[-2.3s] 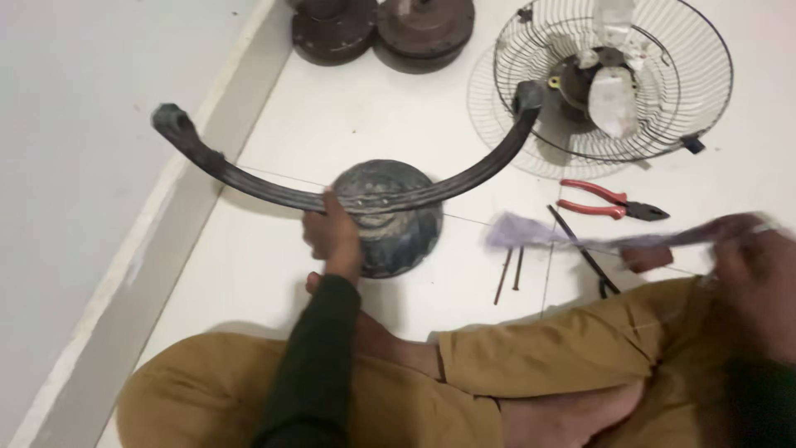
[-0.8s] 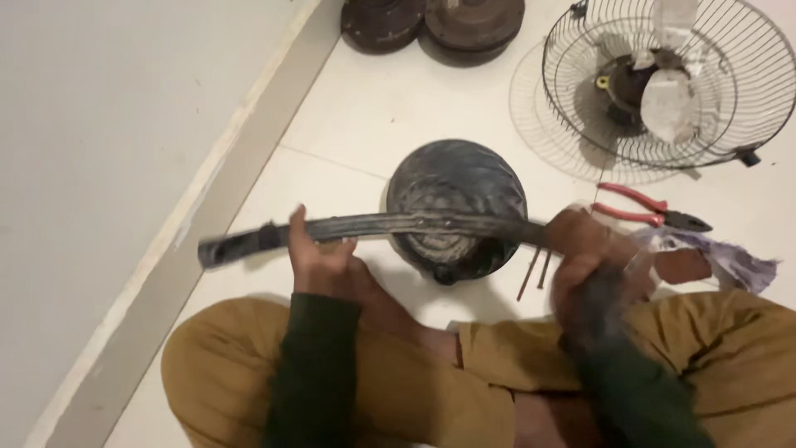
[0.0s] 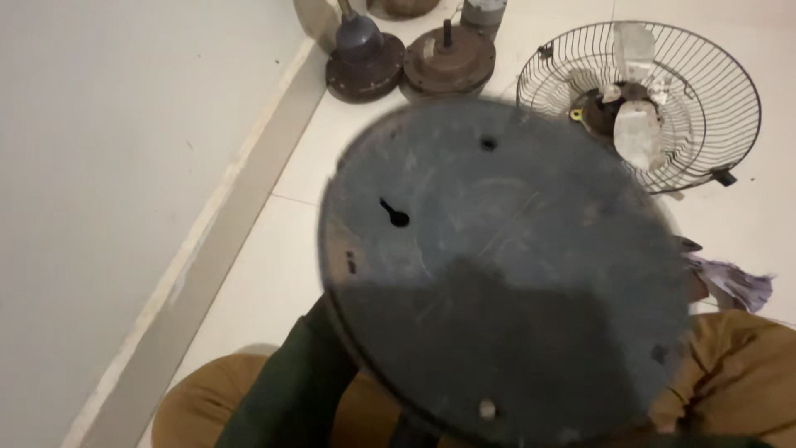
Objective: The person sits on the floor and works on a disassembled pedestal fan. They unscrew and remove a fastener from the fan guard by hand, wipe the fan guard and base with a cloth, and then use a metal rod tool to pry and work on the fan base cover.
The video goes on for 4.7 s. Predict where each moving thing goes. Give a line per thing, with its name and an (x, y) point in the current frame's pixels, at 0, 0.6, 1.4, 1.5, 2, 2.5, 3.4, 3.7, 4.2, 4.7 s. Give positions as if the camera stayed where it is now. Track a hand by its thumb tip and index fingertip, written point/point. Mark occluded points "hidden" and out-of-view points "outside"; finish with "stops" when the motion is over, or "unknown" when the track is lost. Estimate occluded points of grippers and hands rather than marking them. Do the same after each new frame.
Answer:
black round fan base with curved bracket: (504, 268) (498, 160) (482, 238) (474, 252) (468, 254) (475, 255) (485, 255) (486, 254) (489, 259) (489, 235)
torn purple cloth: (734, 284) (734, 284) (734, 284) (734, 284) (734, 284) (734, 284) (621, 292) (640, 276) (602, 254) (610, 284)
dark metal rod tool: (601, 294) (601, 294) (601, 294) (601, 294) (601, 294) (601, 294) (601, 294) (605, 305) (596, 292) (581, 337)
left hand: (387, 247)/(397, 220) (409, 164)/(426, 146) (493, 168)/(496, 157) (491, 185)/(492, 177) (461, 218)/(470, 215) (430, 214)/(438, 206) (460, 230)/(448, 228) (460, 230)/(447, 229) (462, 235)/(443, 226) (499, 261)/(501, 238)
right hand: (596, 362)/(615, 348) (470, 355)/(483, 341) (475, 318)/(476, 312) (462, 327)/(465, 319) (545, 368)/(536, 362) (552, 392)/(540, 375) (646, 298)/(662, 291) (628, 321)/(638, 305) (618, 279)/(613, 264) (575, 334)/(542, 325)

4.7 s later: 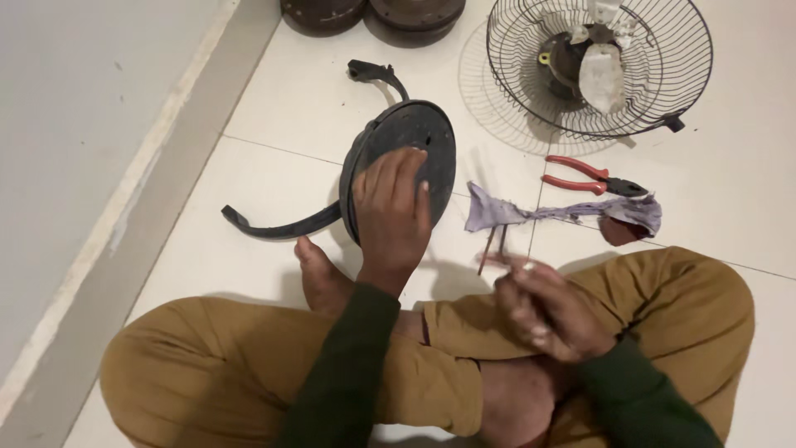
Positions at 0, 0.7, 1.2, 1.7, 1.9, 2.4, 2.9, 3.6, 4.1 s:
black round fan base with curved bracket: (404, 143) (399, 175) (404, 173) (417, 166) stops
dark metal rod tool: (509, 258) (453, 258) (446, 267) (465, 266) (464, 278) (465, 279) (461, 277) (455, 286) (459, 273)
left hand: (419, 183)/(421, 148) (370, 226)/(356, 214) (377, 225)/(365, 212) (368, 202)/(380, 192) (342, 210)/(364, 189) (375, 198)/(378, 181) stops
right hand: (513, 276)/(474, 267) (470, 289)/(468, 268) (458, 305)/(459, 272) (500, 304)/(483, 275) (499, 310)/(480, 283) (504, 307)/(487, 286) (503, 308)/(486, 287) (477, 318)/(471, 301) (485, 304)/(476, 282)

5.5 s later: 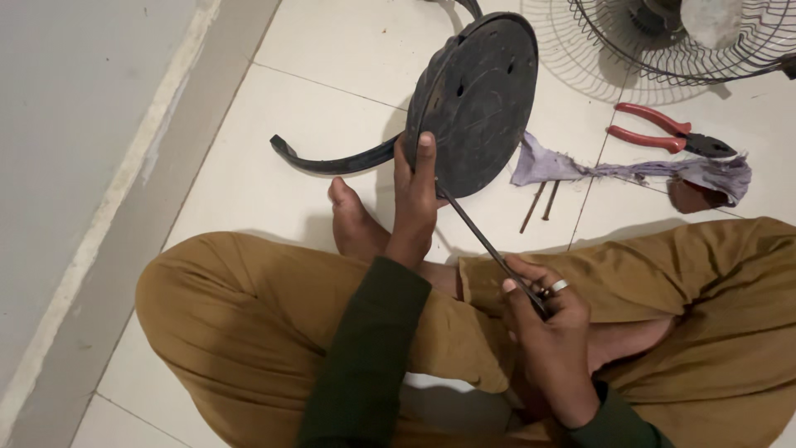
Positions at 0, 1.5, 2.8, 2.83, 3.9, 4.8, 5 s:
black round fan base with curved bracket: (473, 106) (466, 111) (461, 115) (461, 115) (459, 116) (466, 115) (466, 115)
dark metal rod tool: (493, 251) (482, 246) (486, 234) (485, 234) (477, 235) (527, 254) (489, 275)
left hand: (423, 137)/(424, 126) (412, 140)/(418, 128) (399, 140)/(410, 125) (399, 141)/(410, 125) (404, 143)/(408, 131) (414, 143)/(421, 133) (412, 144)/(420, 133)
right hand: (510, 283)/(507, 262) (496, 273)/(498, 250) (498, 258)/(493, 239) (498, 257)/(493, 238) (474, 241)/(477, 214) (538, 271)/(525, 257) (503, 288)/(489, 261)

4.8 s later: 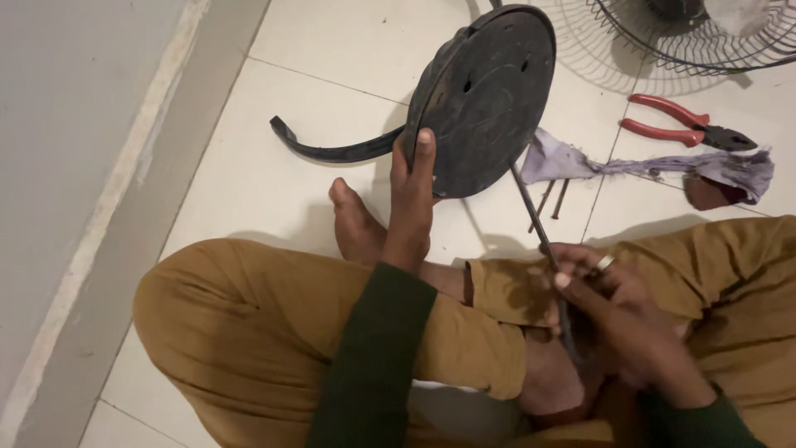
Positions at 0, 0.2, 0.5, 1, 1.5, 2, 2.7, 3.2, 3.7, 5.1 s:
black round fan base with curved bracket: (480, 102) (480, 102) (479, 102) (479, 102) (482, 111) (482, 116) (483, 118) stops
dark metal rod tool: (549, 255) (507, 279) (489, 271) (484, 267) (505, 259) (498, 256) (493, 262) (497, 279) (494, 278) (516, 259)
left hand: (422, 135)/(429, 123) (421, 136)/(427, 123) (418, 135)/(423, 123) (420, 137)/(428, 127) (384, 151)/(393, 147) (398, 142)/(420, 135) (398, 138)/(427, 130) (399, 139)/(427, 128) (400, 140)/(429, 131) (379, 156)/(415, 137)
right hand: (561, 274)/(546, 258) (523, 294)/(505, 262) (503, 284)/(486, 250) (495, 278)/(476, 249) (520, 276)/(493, 244) (511, 281)/(490, 239) (502, 277)/(482, 245) (518, 290)/(488, 273) (522, 288)/(493, 270) (516, 272)/(496, 240)

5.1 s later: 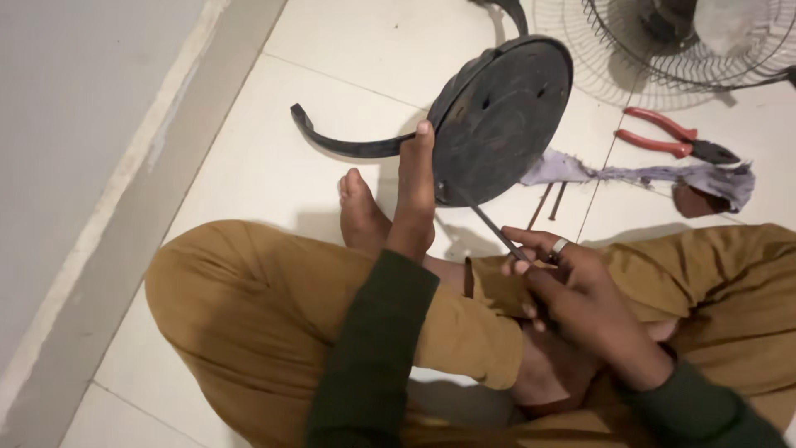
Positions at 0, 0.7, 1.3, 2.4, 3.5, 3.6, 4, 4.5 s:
dark metal rod tool: (519, 255) (495, 268) (499, 267) (479, 271) (494, 266) (486, 267) (483, 270) (494, 268)
left hand: (395, 147)/(428, 133) (417, 134)/(446, 132) stops
right hand: (519, 267)/(500, 237) (504, 287)/(491, 255) (506, 282)/(494, 254) (479, 289)/(474, 258) (500, 285)/(489, 256) (494, 290)/(484, 256) (485, 288)/(477, 256) (496, 276)/(483, 249)

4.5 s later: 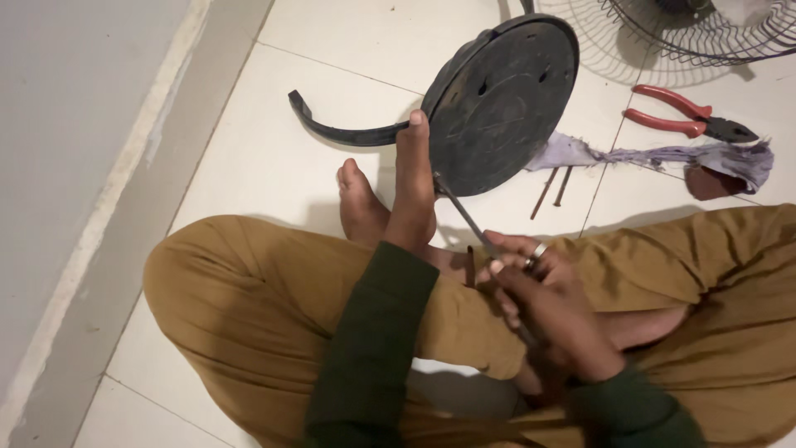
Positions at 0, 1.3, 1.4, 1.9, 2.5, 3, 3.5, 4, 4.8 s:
black round fan base with curved bracket: (501, 106) (498, 103) (503, 101) (501, 102) (487, 114) (482, 125) (486, 110) (485, 111) (494, 107)
dark metal rod tool: (494, 255) (483, 177) (488, 180) (469, 185) (501, 316) (520, 325) (508, 244) (498, 240) (504, 251)
left hand: (413, 123)/(441, 117) (401, 171)/(386, 152) (407, 175)/(418, 158) (411, 184)/(427, 169) (439, 186)/(430, 176) (439, 190)/(422, 187) (436, 184)/(416, 160) (440, 181)/(420, 159) (441, 182)/(435, 152)
right hand: (495, 264)/(483, 236) (442, 178)/(439, 185) (447, 177)/(445, 185) (441, 183)/(449, 187) (492, 346)/(477, 325) (537, 378)/(539, 346) (518, 275)/(515, 249) (512, 277)/(508, 254) (520, 288)/(514, 264)

